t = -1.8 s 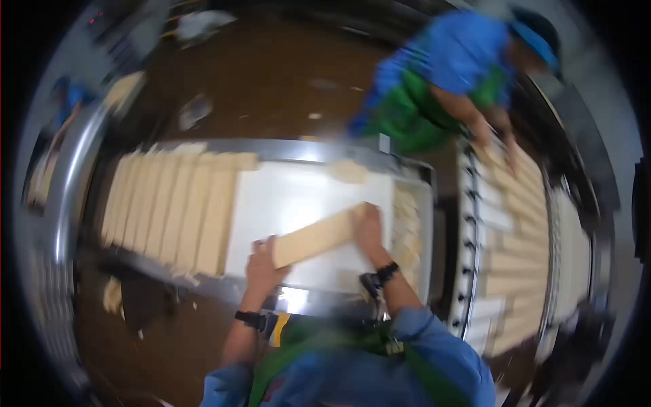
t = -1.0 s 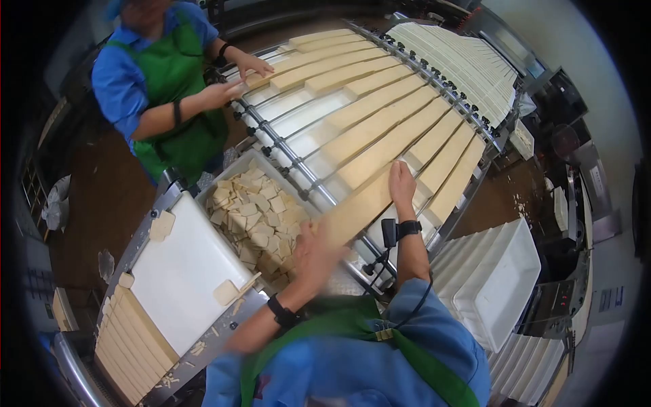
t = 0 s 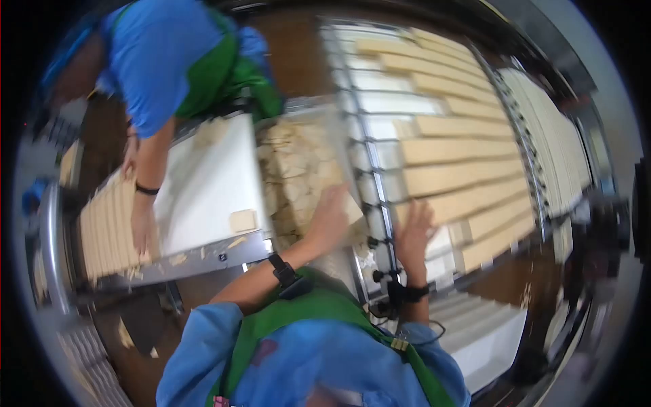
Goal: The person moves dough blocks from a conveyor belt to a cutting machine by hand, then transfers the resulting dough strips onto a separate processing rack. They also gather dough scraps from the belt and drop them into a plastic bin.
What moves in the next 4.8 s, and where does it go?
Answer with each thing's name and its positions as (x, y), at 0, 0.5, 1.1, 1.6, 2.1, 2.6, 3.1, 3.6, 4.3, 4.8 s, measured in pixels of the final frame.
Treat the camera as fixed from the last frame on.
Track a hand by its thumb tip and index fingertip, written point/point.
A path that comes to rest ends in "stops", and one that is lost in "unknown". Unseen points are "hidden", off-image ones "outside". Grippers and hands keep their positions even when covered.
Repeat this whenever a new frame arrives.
long dough strip: (458, 205) (450, 222) stops
long dough strip: (122, 226) (122, 226) (125, 229) (131, 227) (173, 209) (253, 205) (399, 266) (414, 261) (449, 254) (464, 246)
small dough scrap: hidden hidden hidden hidden hidden hidden hidden hidden (385, 278) (300, 243)
left hand: (342, 216)/(347, 185) (165, 269)/(156, 264) (140, 257)/(126, 261) (143, 256)/(127, 258) (160, 246)/(146, 229) (212, 236)/(198, 207) (366, 314)/(384, 280) (393, 292)/(401, 261) (371, 274)/(398, 255) (301, 251)/(295, 231)
right hand: (396, 224)/(416, 202) (192, 240)/(177, 222) (124, 202)/(119, 189) (127, 197)/(128, 185) (180, 180)/(192, 169) (293, 183)/(314, 176) (449, 241)/(451, 247) (458, 243)/(472, 244) (392, 282)/(398, 263) (390, 278)/(388, 269)

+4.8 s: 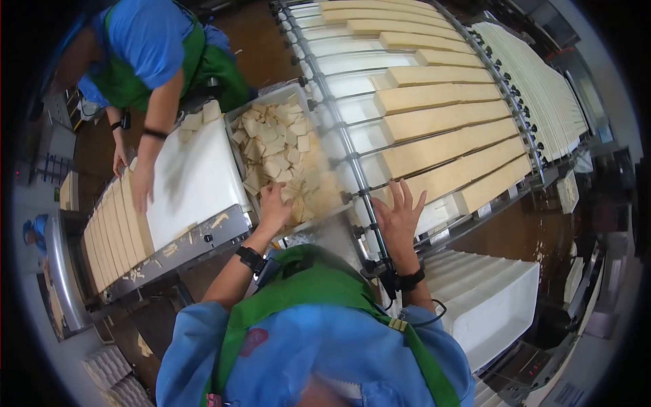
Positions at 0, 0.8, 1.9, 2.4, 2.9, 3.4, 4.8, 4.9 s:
long dough strip: (124, 222) (124, 222) (126, 219) (130, 212) (162, 196) (312, 195) (459, 205) (454, 206)
small dough scrap: hidden hidden hidden hidden hidden hidden (332, 214) (313, 200)
left hand: (291, 200)/(283, 182) (280, 218)/(274, 201) (132, 247)/(120, 254) (136, 243)/(123, 244) (160, 228)/(146, 212) (260, 219)/(256, 182) (323, 222)/(334, 195) (303, 210)/(306, 181)
right hand: (379, 209)/(374, 198) (366, 206)/(376, 174) (117, 194)/(113, 183) (126, 181)/(128, 169) (175, 165)/(187, 156) (395, 179)/(409, 181) (382, 243)/(392, 217) (379, 244)/(392, 217)

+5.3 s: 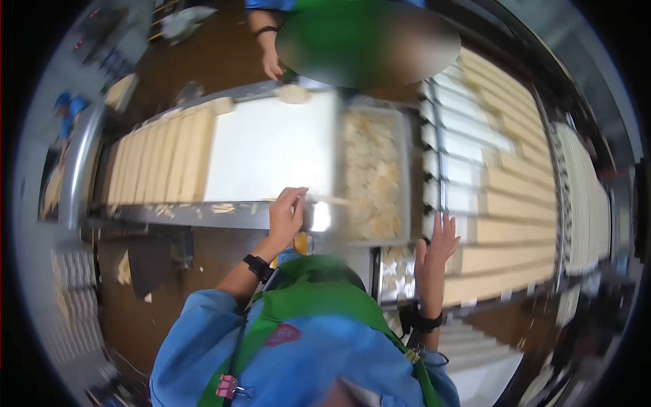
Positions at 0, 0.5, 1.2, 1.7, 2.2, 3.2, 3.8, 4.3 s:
long dough strip: (183, 158) (183, 158) (189, 156) (188, 156) (230, 155) (433, 135) (451, 136) (479, 142)
left hand: (301, 200)/(306, 191) (186, 206)/(175, 206) (177, 187)/(161, 185) (179, 185)/(161, 182) (196, 184)/(187, 163) (396, 136)/(406, 105) (433, 134)/(440, 103) (433, 117)/(434, 99)
right hand: (420, 241)/(439, 215) (211, 167)/(204, 146) (179, 128)/(184, 114) (177, 122)/(183, 113) (244, 118)/(259, 107) (476, 125)/(489, 128) (476, 127)/(486, 140) (434, 118)/(450, 110)

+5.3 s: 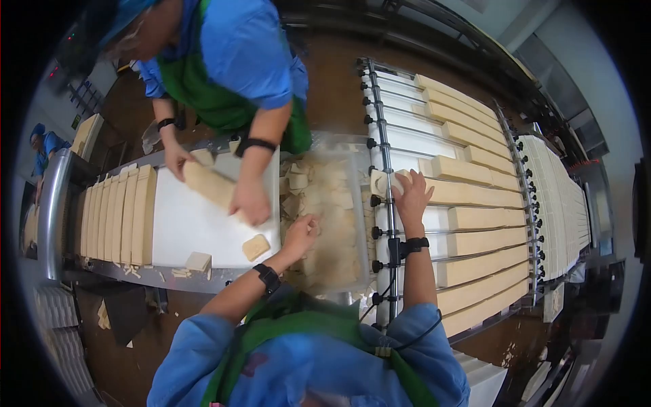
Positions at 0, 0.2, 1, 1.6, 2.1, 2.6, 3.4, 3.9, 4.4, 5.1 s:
long dough strip: (130, 216) (130, 216) (130, 216) (147, 217) (149, 218) (199, 217) (385, 217) (439, 219) (440, 219) (446, 218)
small dough scrap: (379, 183) (379, 183) (379, 183) (379, 183) (379, 183) (379, 183) (379, 183) (379, 183) (379, 183) (329, 183)
left hand: (316, 228)/(318, 218) (304, 245)/(307, 237) (194, 251)/(189, 242) (145, 251)/(129, 250) (146, 251)/(129, 247) (176, 248)/(163, 223) (346, 236)/(357, 197) (386, 212)/(403, 193) (331, 206)/(334, 189) (330, 196)/(323, 193)
right hand: (395, 188)/(398, 175) (396, 189)/(397, 174) (362, 168)/(377, 150) (142, 184)/(141, 170) (143, 183)/(148, 174) (212, 187)/(228, 176) (432, 206)/(438, 208) (412, 209)/(432, 208) (378, 215)/(380, 201) (374, 213)/(381, 201)

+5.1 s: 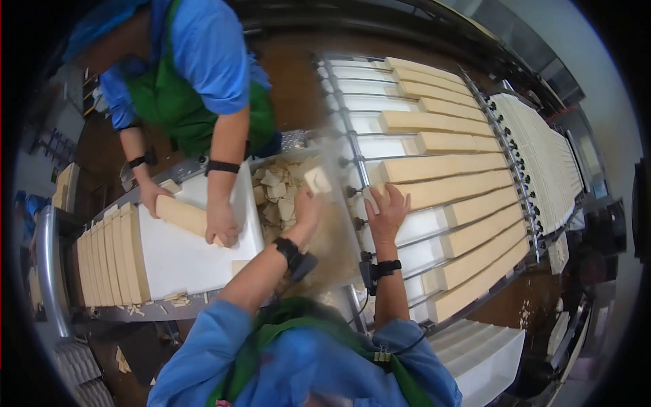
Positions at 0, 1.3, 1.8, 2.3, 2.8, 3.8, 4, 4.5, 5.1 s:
long dough strip: (118, 257) (118, 257) (118, 257) (118, 257) (118, 257) (118, 257) (118, 257) (129, 256) (137, 252)
left hand: (321, 193)/(313, 191) (228, 284)/(227, 277) (231, 290)/(230, 283) (238, 294)/(237, 286) (241, 292)/(240, 285) (180, 308)/(171, 302) (156, 303)/(141, 307) (141, 290)/(125, 290) (142, 286)/(125, 283)
right hand: (367, 200)/(372, 188) (369, 203)/(374, 191) (370, 203)/(372, 192) (373, 206)/(369, 194) (373, 204)/(369, 195) (318, 194)/(323, 175) (182, 237)/(174, 229) (123, 220)/(119, 208) (135, 213)/(140, 203)

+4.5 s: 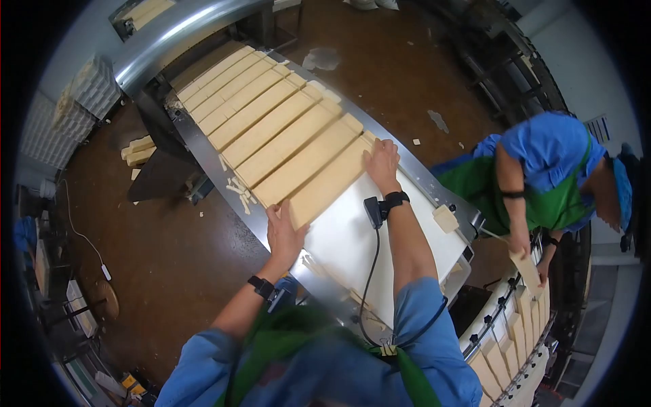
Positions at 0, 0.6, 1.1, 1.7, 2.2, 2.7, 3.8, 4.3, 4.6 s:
long dough strip: (331, 183) (343, 192) (400, 252) (478, 385) (480, 395) (487, 398) hidden hidden hidden
long dough strip: (292, 149) (292, 149) (292, 149) (292, 149) (292, 149) (292, 149) (302, 170) (308, 167) (337, 191)
left hand: (307, 226)/(286, 200) (314, 227)/(298, 197) (345, 260)/(354, 229) (452, 368)/(477, 360) (465, 383)/(481, 370) (462, 374)/(476, 364) (283, 204)/(265, 181) (284, 205)/(266, 180) (298, 214)/(291, 187)
right hand: (365, 152)/(375, 139) (380, 165)/(391, 165) (427, 245)/(440, 247) (483, 385)/(481, 386) (474, 386)/(477, 395) (457, 375)/(472, 374) (319, 140)/(335, 129) (332, 131)/(345, 125) (376, 171)/(390, 173)

